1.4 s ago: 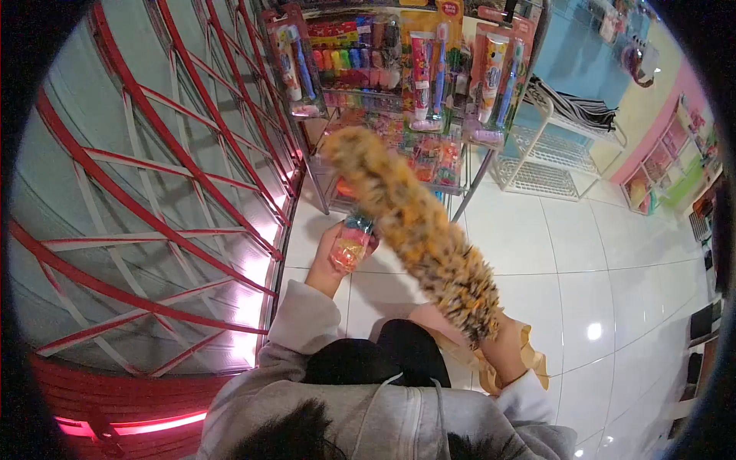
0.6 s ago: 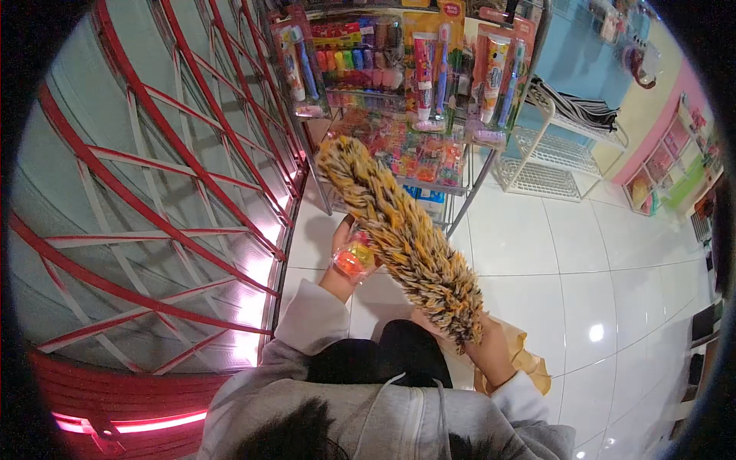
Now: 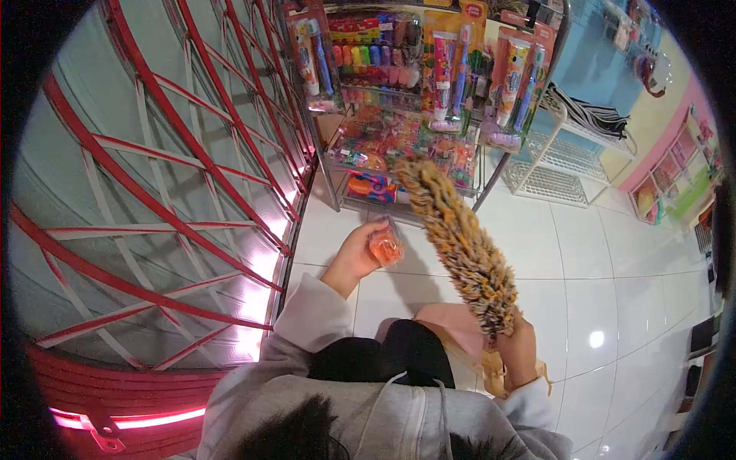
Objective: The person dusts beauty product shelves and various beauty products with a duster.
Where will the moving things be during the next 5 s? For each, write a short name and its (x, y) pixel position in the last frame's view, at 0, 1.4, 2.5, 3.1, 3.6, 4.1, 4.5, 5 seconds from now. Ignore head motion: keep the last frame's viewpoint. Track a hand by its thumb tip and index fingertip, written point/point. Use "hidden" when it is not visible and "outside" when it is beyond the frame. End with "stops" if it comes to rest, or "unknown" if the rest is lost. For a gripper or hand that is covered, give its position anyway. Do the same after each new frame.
fluffy orange and grey duster: (462, 244) (523, 255) (513, 256) (498, 250) (404, 249) (428, 238) (426, 247) (437, 249)
clear pack of colorful hair bands: (384, 245) (412, 156) hidden hidden hidden hidden hidden hidden
clear pack of colorful hair bands: hidden hidden (442, 159) (400, 217) (354, 235) (365, 228) (366, 234) (370, 226)
left hand: (381, 222)/(387, 223) (428, 176)/(419, 168) (437, 165)/(431, 153) (380, 208)/(392, 201) (342, 208)/(360, 202) (343, 211)/(365, 208) (352, 212)/(373, 205) (356, 214)/(374, 208)
right hand: (500, 330)/(505, 308) (542, 339)/(551, 322) (536, 340)/(546, 322) (523, 337)/(529, 321) (461, 339)/(471, 315) (470, 337)/(477, 312) (480, 342)/(490, 318) (505, 341)/(508, 318)

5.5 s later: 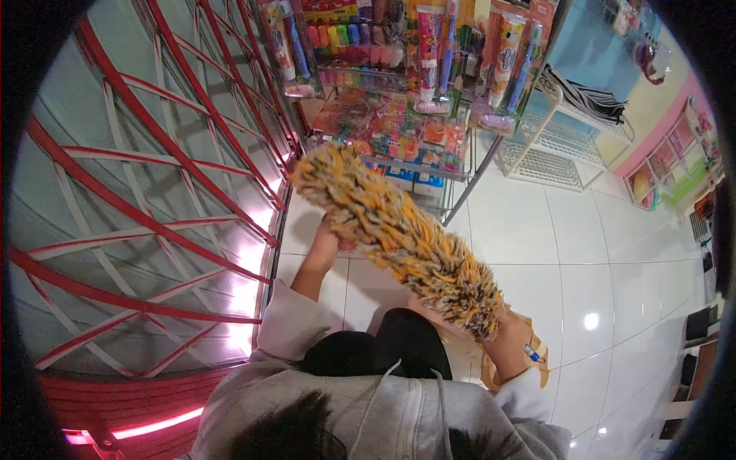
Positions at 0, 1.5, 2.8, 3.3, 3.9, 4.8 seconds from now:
fluffy orange and grey duster: (400, 239) (377, 296) (620, 257) (597, 239) (599, 234) (614, 219)
clear pack of colorful hair bands: (347, 239) (361, 218) (409, 137) hidden hidden hidden
left hand: (336, 207)/(350, 210) (356, 216)/(380, 227) (424, 138)/(413, 135) (439, 147)/(432, 124) (463, 165)/(450, 148) (457, 146)/(445, 131)
right hand: (473, 325)/(489, 300) (474, 330)/(482, 306) (564, 338)/(570, 332) (563, 341)/(570, 336) (568, 339)/(572, 333) (572, 337)/(578, 329)

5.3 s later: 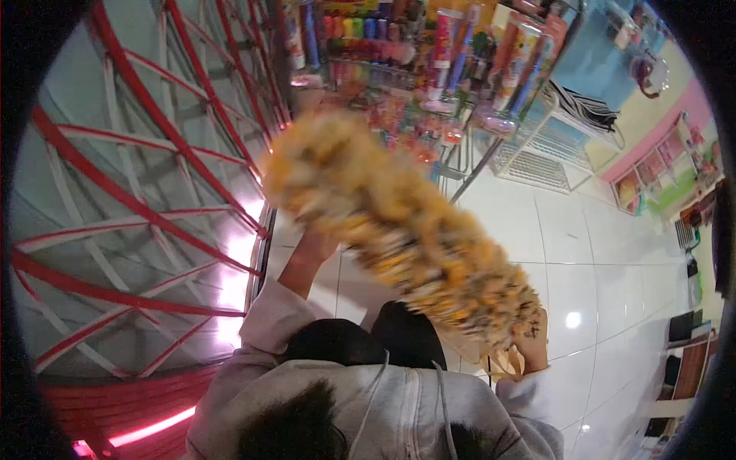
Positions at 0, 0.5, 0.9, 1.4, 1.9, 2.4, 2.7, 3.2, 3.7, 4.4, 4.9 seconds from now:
fluffy orange and grey duster: (403, 236) (395, 276) (454, 217) (405, 281) (429, 232) (411, 226) (387, 247) (368, 233) (438, 221) (596, 250) (558, 237)
clear pack of colorful hair bands: (402, 157) (339, 183) (330, 194) (327, 189) (336, 219) (331, 231) (323, 246) (318, 246) (351, 214) (461, 157) hidden
left hand: (327, 188)/(349, 191) (276, 182)/(324, 171) (302, 184)/(330, 176) (304, 198)/(336, 191) (316, 194)/(329, 185) (308, 200)/(343, 192) (309, 201)/(343, 182) (303, 205)/(341, 189) (335, 196)/(366, 190) (470, 157)/(460, 151) (463, 151)/(463, 132)
right hand: (506, 322)/(516, 306) (492, 329)/(497, 312) (510, 317)/(514, 307) (499, 329)/(511, 313) (496, 317)/(509, 302) (490, 322)/(500, 311) (469, 322)/(481, 303) (451, 317)/(461, 303) (488, 310)/(499, 304) (561, 342)/(563, 337) (557, 332)/(559, 328)

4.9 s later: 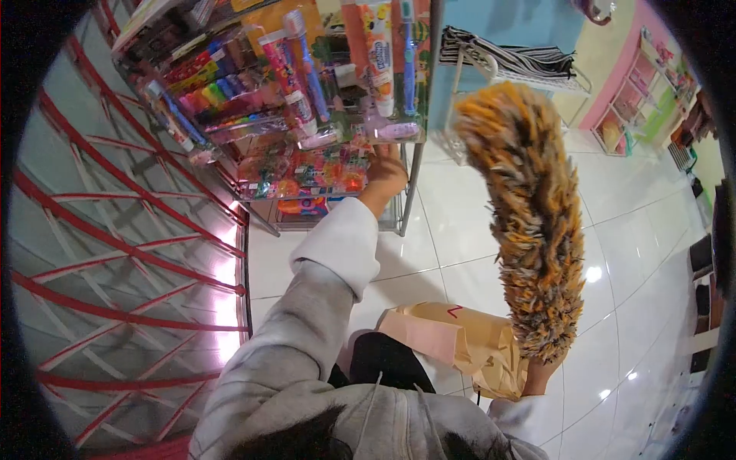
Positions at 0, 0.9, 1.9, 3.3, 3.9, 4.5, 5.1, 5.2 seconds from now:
fluffy orange and grey duster: (534, 224) hidden (278, 339) (252, 326) (292, 232) (298, 261) (291, 266) (290, 279)
clear pack of colorful hair bands: hidden (301, 152) (277, 276) (295, 287) (311, 324) (335, 326) (322, 332) (323, 332)
left hand: (397, 161)/(392, 139) (321, 174)/(321, 151) (251, 258)/(285, 251) (272, 281)/(297, 266) (295, 285)/(312, 290) (315, 286)/(336, 283) (302, 286)/(330, 278) (300, 287)/(328, 280)

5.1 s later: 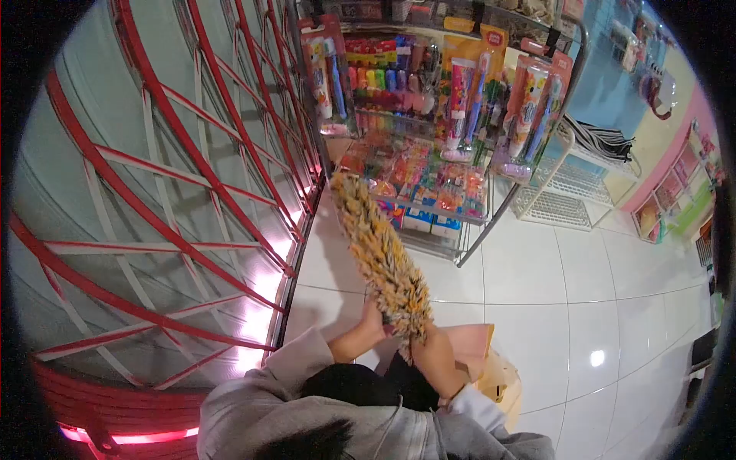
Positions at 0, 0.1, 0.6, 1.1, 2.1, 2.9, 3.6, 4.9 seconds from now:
fluffy orange and grey duster: (383, 255) (378, 267) (389, 252) (397, 255) (493, 283) (506, 294) (507, 297) (518, 285)
clear pack of colorful hair bands: (388, 325) (388, 326) (389, 326) (385, 323) (407, 200) (442, 193) hidden hidden
left hand: (384, 278)/(411, 278) (379, 279)/(405, 280) (390, 285)/(408, 293) (382, 284)/(401, 291) (399, 178)/(411, 179) (441, 187)/(429, 175) (434, 201)/(428, 179) (439, 209)/(431, 205)
right hand: (415, 338)/(419, 326) (414, 347)/(417, 334) (423, 339)/(427, 326) (429, 345)/(435, 328) (535, 375)/(536, 361) (538, 378)/(540, 363) (535, 379)/(538, 365) (541, 369)/(545, 352)

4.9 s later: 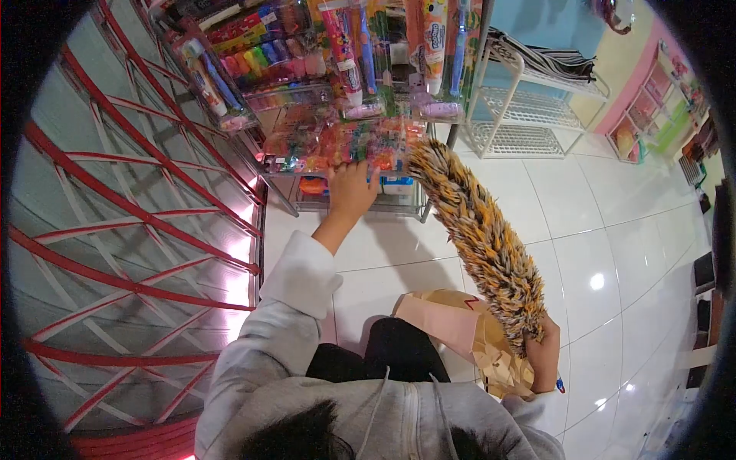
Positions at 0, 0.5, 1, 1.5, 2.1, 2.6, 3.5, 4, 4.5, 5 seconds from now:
fluffy orange and grey duster: (483, 239) (483, 229) (415, 186) (388, 162) (367, 169) (380, 170) (396, 190) (370, 198) (386, 213) (377, 262)
left hand: (374, 172)/(366, 169) (387, 172)/(379, 164) (343, 189)/(333, 167) (278, 177)/(255, 173) stops
right hand: (526, 331)/(528, 311) (524, 322)/(528, 300) (444, 250)/(445, 221) (419, 214)/(421, 198) (399, 233)/(404, 217) (403, 231)/(415, 212) (440, 253)/(444, 238) (417, 273)/(421, 252) (438, 296)/(440, 276) (449, 337)/(446, 313)

